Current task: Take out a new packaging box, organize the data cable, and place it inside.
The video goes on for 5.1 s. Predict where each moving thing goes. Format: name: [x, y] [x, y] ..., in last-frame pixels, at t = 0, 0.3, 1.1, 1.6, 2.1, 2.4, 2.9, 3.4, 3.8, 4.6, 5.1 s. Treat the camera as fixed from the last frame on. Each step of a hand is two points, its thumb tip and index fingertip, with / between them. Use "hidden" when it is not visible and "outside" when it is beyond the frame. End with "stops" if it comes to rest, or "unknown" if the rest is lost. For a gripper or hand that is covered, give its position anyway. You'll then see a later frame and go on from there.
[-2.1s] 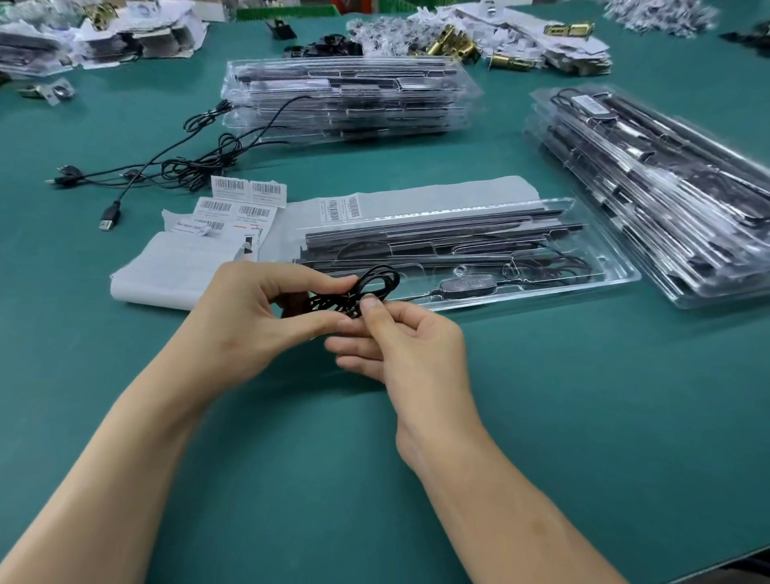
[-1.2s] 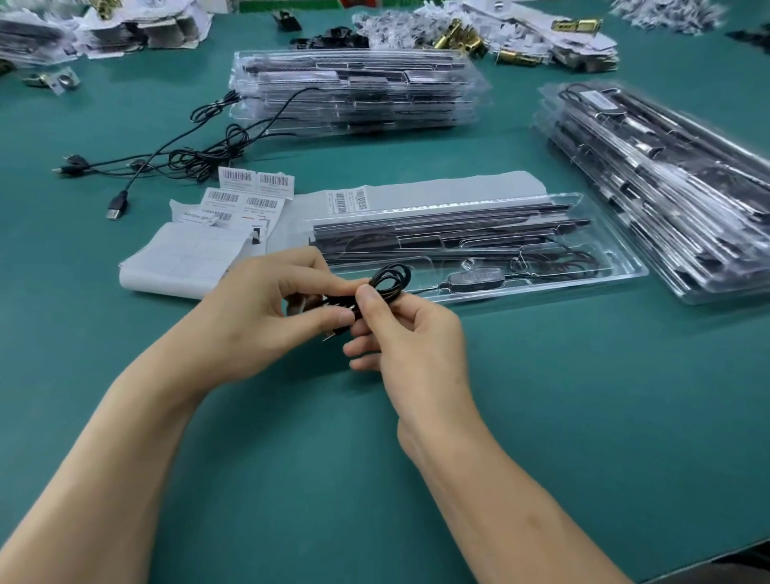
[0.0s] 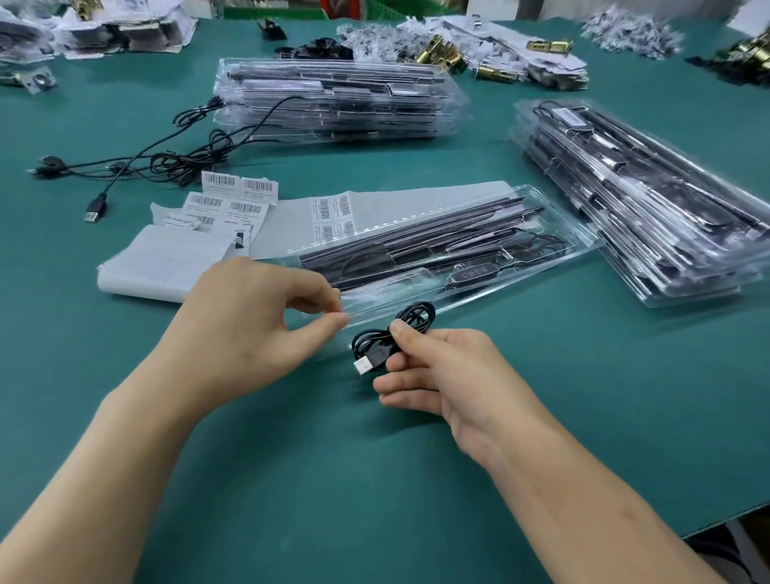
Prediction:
coiled black USB cable: [393, 335] [392, 333] [387, 320] [380, 310] [375, 319] [371, 315] [372, 313] [372, 313] [369, 315] [380, 306] [385, 305]
left hand: [342, 311]/[337, 319] [343, 306]/[336, 316] [337, 309]/[332, 316] [338, 308]/[334, 314] [337, 310]/[333, 318] [336, 311]/[331, 319] [335, 308]/[331, 317] [335, 308]/[331, 318] [334, 310]/[332, 320] [351, 341]/[342, 317] [350, 330]/[360, 307]
right hand: [387, 325]/[389, 356] [385, 322]/[383, 355] [383, 302]/[389, 330] [381, 314]/[406, 323] [402, 332]/[401, 306] [397, 315]/[412, 310] [395, 306]/[404, 313] [411, 306]/[408, 310] [411, 299]/[408, 315] [416, 341]/[403, 325] [429, 362]/[415, 317]

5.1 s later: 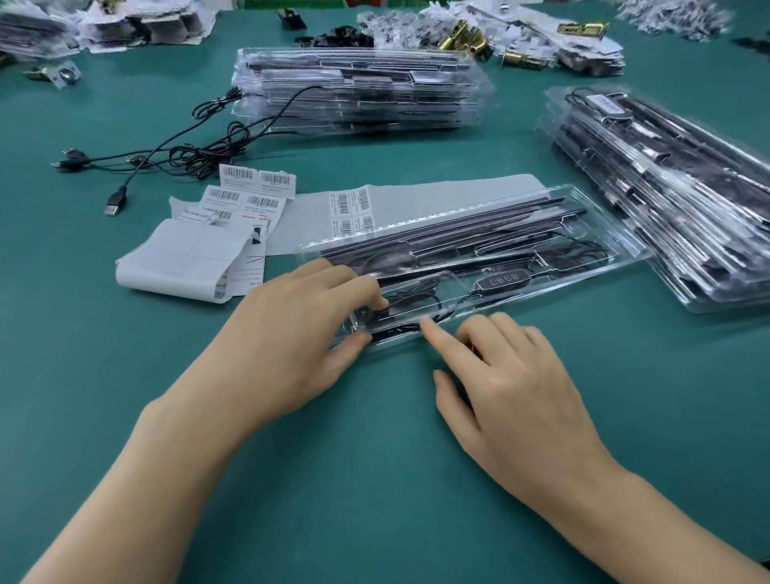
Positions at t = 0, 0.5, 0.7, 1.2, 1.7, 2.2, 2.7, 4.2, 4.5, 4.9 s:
clear plastic clamshell package: [469, 263] [469, 261] [470, 261] [467, 262] [469, 260] [473, 259] [469, 259] [470, 264] [460, 267] [454, 268]
left hand: [368, 331]/[379, 307] [368, 329]/[380, 308] [368, 332]/[378, 310] [368, 330]/[380, 310] [377, 354]/[379, 322] [377, 354]/[383, 320] [389, 348]/[401, 308] [390, 345]/[399, 310] [433, 334]/[448, 301] [437, 316]/[451, 305]
right hand: [451, 366]/[436, 318] [436, 374]/[445, 320] [427, 387]/[443, 324] [487, 347]/[484, 305] [478, 318]/[479, 307] [477, 320]/[466, 303] [513, 278]/[498, 272] [481, 282]/[483, 231] stops

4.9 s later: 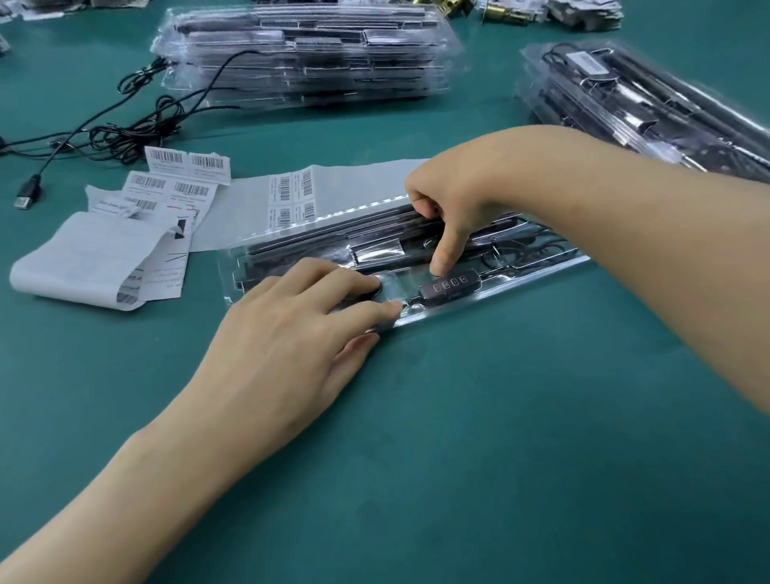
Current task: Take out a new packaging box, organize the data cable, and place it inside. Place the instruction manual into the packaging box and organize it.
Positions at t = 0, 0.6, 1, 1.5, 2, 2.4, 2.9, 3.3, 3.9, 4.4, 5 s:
small white instruction manual: [171, 258] [171, 258] [171, 258] [171, 258] [171, 258] [171, 258] [171, 258] [171, 258] [178, 260] [177, 274] [203, 219]
left hand: [371, 322]/[391, 308] [210, 292]/[206, 329] [254, 310]/[238, 329] [251, 339]/[231, 321] [245, 354]/[238, 359] [226, 326]/[224, 335] [238, 343]/[230, 353] [190, 250]/[201, 246] [122, 234]/[154, 221] [120, 233]/[152, 219] [116, 238]/[152, 220]
right hand: [428, 278]/[439, 218] [329, 367]/[314, 308] [305, 323]/[299, 305] [314, 361]/[310, 336] [310, 381]/[304, 355] [282, 398]/[279, 345] [296, 389]/[284, 361] [317, 216]/[315, 234] [189, 231]/[193, 213] [199, 229]/[199, 218] [252, 178]/[235, 188]

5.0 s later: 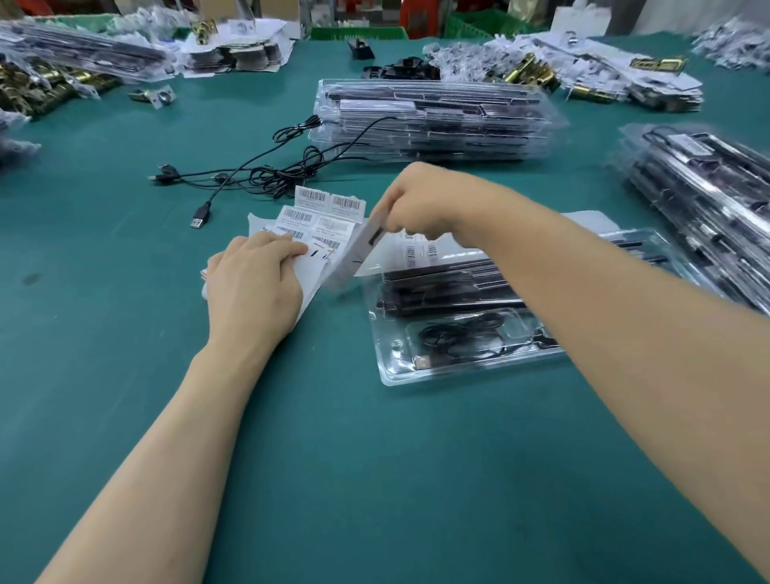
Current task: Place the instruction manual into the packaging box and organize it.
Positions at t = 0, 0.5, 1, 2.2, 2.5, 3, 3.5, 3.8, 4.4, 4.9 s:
small white instruction manual: [357, 250] [607, 328] [574, 402] [524, 381] [501, 378] [511, 363] [503, 353] [500, 350] [501, 349] [490, 347]
left hand: [278, 259]/[301, 247] [387, 278]/[387, 262] [465, 377]/[458, 342] [443, 335]/[429, 344] [446, 332]/[429, 341] [446, 335]/[432, 339] [445, 338]/[430, 339] [448, 337]/[429, 342] [445, 340]/[430, 345] [447, 341]/[431, 348]
right hand: [398, 221]/[380, 227] [623, 313]/[629, 328] [554, 396]/[548, 390] [521, 372]/[515, 356] [497, 372]/[492, 346] [507, 359]/[488, 346] [506, 346]/[487, 359] [510, 351]/[502, 375] [504, 349]/[548, 363] [528, 354]/[532, 355]

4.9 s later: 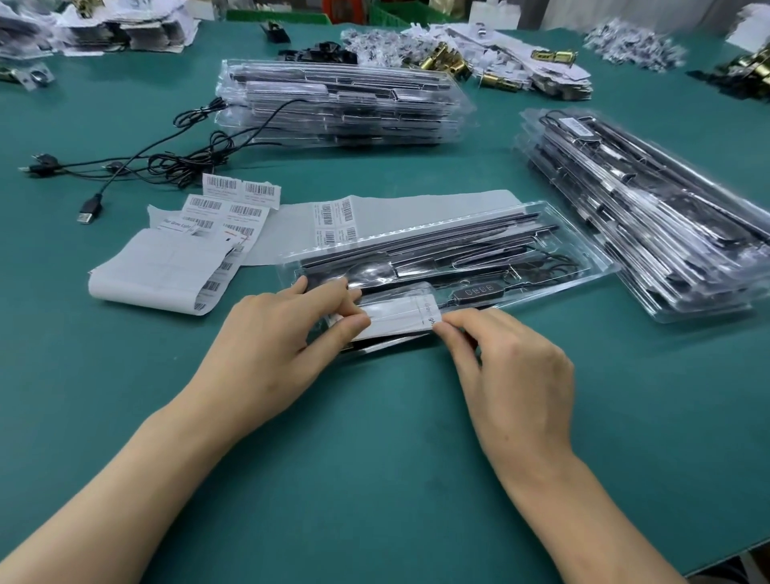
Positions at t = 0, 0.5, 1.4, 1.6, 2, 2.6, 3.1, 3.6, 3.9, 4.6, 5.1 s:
small white instruction manual: [391, 317] [387, 321] [380, 310] [379, 312] [377, 320] [365, 314] [355, 308] stops
left hand: [359, 319]/[347, 327] [359, 318]/[344, 327] [358, 322]/[345, 327] [364, 340]/[354, 330] [362, 377]/[357, 341] [345, 350]/[358, 343] [321, 320]/[296, 341] [329, 312]/[334, 316] [336, 317]/[325, 313] [327, 314]/[330, 313] [330, 319]/[327, 321]
right hand: [439, 324]/[444, 325] [423, 322]/[420, 312] [416, 297]/[420, 314] [412, 319]/[410, 310] [404, 355]/[402, 326] [330, 280]/[316, 264] [323, 288]/[312, 260] [338, 268]/[333, 244] [346, 260]/[338, 238] stops

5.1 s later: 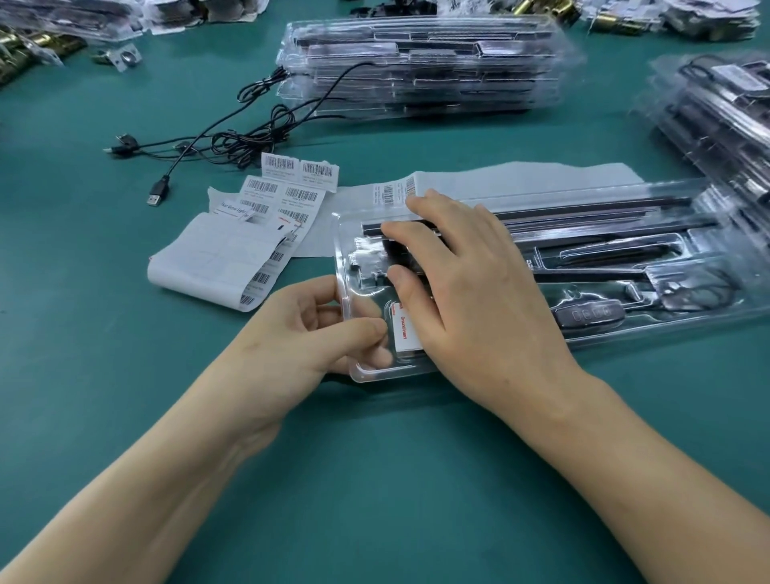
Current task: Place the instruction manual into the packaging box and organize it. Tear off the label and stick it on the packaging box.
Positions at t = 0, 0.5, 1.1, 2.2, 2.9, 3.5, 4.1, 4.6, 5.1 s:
clear plastic clamshell package: [550, 272] [549, 274] [561, 224] [505, 385] stops
long white barcode label strip: [411, 188] [411, 188] hidden [484, 209] [425, 197] [425, 199] [425, 198] [424, 198] [418, 196]
left hand: [380, 333]/[377, 333] [382, 317]/[381, 324] [347, 287]/[352, 282] [458, 246]/[459, 193] [423, 243]/[419, 211] [416, 233]/[408, 225] [403, 234]/[404, 233] [407, 226]/[411, 230] [406, 226]/[403, 234]
right hand: [404, 269]/[398, 235] [414, 257]/[412, 232] [618, 214]/[684, 73] [512, 250]/[496, 278] [434, 218]/[437, 224] [425, 233]/[440, 233] [425, 232]/[441, 230] [430, 229]/[445, 232] [433, 232]/[437, 237]

